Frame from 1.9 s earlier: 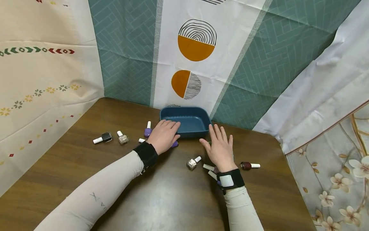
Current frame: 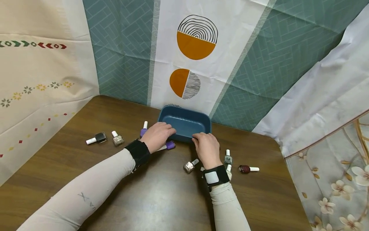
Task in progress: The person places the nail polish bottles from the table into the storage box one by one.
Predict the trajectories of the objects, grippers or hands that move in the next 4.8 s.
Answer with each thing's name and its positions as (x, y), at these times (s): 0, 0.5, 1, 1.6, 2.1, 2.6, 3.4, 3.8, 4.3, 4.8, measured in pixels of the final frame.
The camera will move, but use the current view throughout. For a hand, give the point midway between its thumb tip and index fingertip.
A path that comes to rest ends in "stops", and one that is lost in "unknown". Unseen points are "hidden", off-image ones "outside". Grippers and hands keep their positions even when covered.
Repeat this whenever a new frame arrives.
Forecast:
left hand: (170, 136) (170, 136) (167, 132) (158, 144) (157, 149) (161, 149) stops

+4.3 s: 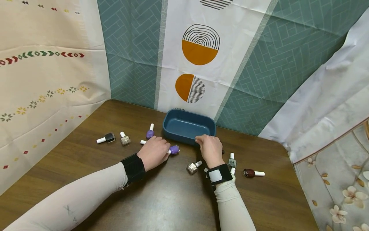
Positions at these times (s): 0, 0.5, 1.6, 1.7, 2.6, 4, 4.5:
purple nail polish bottle: (174, 150) (174, 146) (177, 125) (177, 124) (183, 122) (182, 127) (182, 128)
left hand: (166, 151) (166, 149) (169, 128) (170, 126) (175, 124) (176, 127) (176, 128)

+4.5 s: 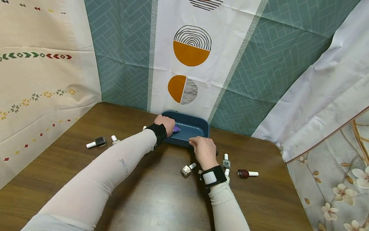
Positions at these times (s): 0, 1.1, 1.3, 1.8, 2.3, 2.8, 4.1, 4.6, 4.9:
left hand: (169, 130) (169, 130) (169, 128) (169, 120) (161, 119) (155, 126) (136, 147) stops

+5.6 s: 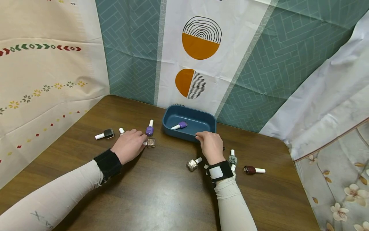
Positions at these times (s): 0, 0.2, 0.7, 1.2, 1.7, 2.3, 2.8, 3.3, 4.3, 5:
rose gold glitter nail polish bottle: (150, 143) (150, 143) (150, 143) (150, 144) (151, 143) (155, 139) (158, 136) (162, 131) (170, 125) (173, 120)
left hand: (142, 143) (142, 144) (142, 145) (142, 146) (143, 145) (146, 143) (149, 139) (153, 135) (161, 128) (165, 123)

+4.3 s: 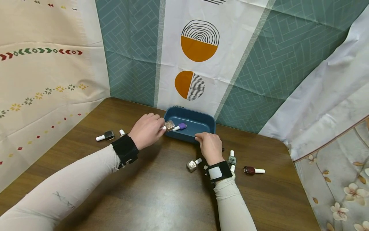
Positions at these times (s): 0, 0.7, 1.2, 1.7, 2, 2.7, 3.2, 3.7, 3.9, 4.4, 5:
rose gold glitter nail polish bottle: (169, 126) (173, 121) (174, 118) (176, 116) (176, 116) (177, 116) (178, 117) (179, 119) (179, 120) hidden hidden
left hand: (161, 129) (164, 124) (167, 120) (169, 118) (169, 118) (171, 117) (172, 119) (172, 121) (174, 121) stops

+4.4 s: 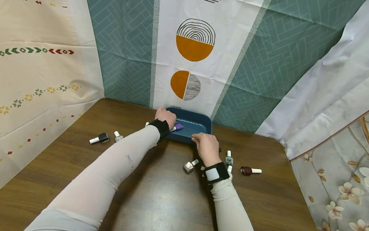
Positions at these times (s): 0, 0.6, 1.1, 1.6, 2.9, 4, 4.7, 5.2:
left hand: (172, 123) (171, 124) (170, 124) (168, 121) (155, 112) (144, 124) (144, 129) (141, 130)

